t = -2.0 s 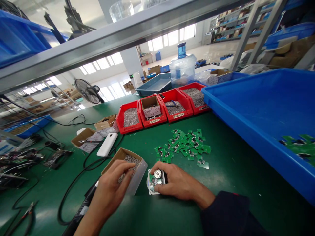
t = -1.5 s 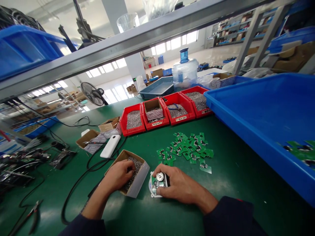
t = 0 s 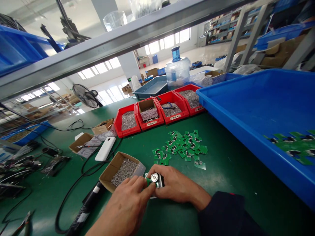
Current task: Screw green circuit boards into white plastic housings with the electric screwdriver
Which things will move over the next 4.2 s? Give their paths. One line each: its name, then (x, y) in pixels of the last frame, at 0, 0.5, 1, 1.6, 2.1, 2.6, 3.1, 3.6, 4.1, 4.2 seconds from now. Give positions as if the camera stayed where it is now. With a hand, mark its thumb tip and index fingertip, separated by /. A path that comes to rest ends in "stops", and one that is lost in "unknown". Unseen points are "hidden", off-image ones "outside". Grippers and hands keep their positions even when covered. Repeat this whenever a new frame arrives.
black electric screwdriver: (85, 211) (85, 211) (85, 211) (85, 211) (85, 211) (85, 211) (85, 211) (83, 211) (48, 201) (65, 185)
left hand: (147, 195)/(156, 194) (129, 174)/(131, 177) (140, 178)/(141, 181) (152, 185)/(153, 191) (153, 183)/(156, 191) (153, 181)/(150, 188) (143, 187)/(145, 181) (90, 205)/(84, 193) (32, 205)/(53, 172) (72, 198)/(83, 159)

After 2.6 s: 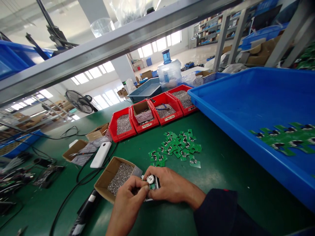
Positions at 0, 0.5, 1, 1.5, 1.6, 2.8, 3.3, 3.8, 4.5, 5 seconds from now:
black electric screwdriver: (83, 216) (83, 216) (79, 223) (35, 216) (49, 199) (78, 187) (71, 188) (82, 184) (79, 182) (93, 178)
left hand: (148, 184)/(146, 192) (138, 192)/(139, 185) (85, 215)/(80, 204) (15, 222)/(40, 184) (56, 210)/(70, 168) (121, 188)/(117, 169) (109, 187)/(109, 165) (121, 185)/(118, 166) (116, 180)/(115, 163) (133, 178)/(126, 164)

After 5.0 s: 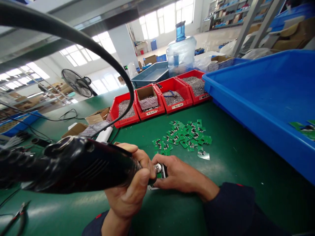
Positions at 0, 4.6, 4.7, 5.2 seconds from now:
black electric screwdriver: (96, 168) (69, 225) stops
solder wire spool: hidden (159, 191) (164, 197) (162, 215)
white plastic housing: hidden outside outside (160, 214)
left hand: (148, 169)/(137, 151) (167, 194)/(153, 175) (170, 203)/(157, 179) (158, 220)/(148, 181)
right hand: (155, 186)/(152, 173) outside outside (171, 218)/(167, 225)

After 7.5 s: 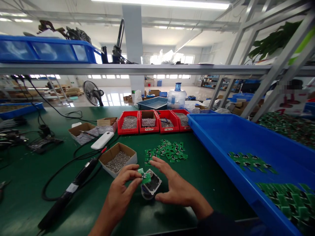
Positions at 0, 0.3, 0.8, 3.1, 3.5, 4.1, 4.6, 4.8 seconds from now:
green circuit board: (145, 176) (151, 184) (150, 185) hidden hidden (149, 184) stops
left hand: (140, 179)/(142, 182) (145, 183)/(147, 188) (147, 184)/(146, 187) unknown
right hand: (156, 200)/(149, 165) (150, 202)/(143, 171) (152, 189)/(148, 178) unknown

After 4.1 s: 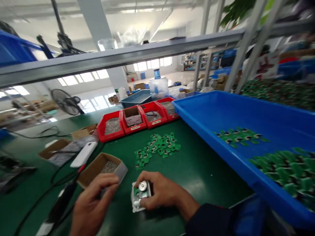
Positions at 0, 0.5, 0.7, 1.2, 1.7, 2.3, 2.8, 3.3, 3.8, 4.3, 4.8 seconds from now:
left hand: (115, 192)/(116, 190) (129, 199)/(133, 202) (129, 202)/(135, 201) (106, 171)/(110, 167) (113, 175)/(114, 175) (108, 168)/(109, 170) (107, 169)/(113, 167) (108, 163)/(110, 162) (118, 178)/(118, 180) (134, 199)/(138, 202) (134, 203)/(139, 202)

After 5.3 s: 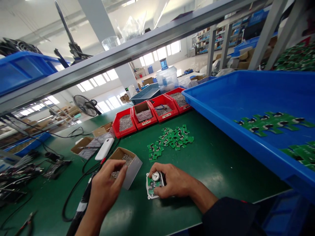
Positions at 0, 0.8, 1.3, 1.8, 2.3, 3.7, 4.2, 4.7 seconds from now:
left hand: (127, 168)/(128, 165) (126, 158)/(126, 159) (153, 184)/(153, 189) (152, 184)/(153, 191) (150, 196)/(159, 189) unknown

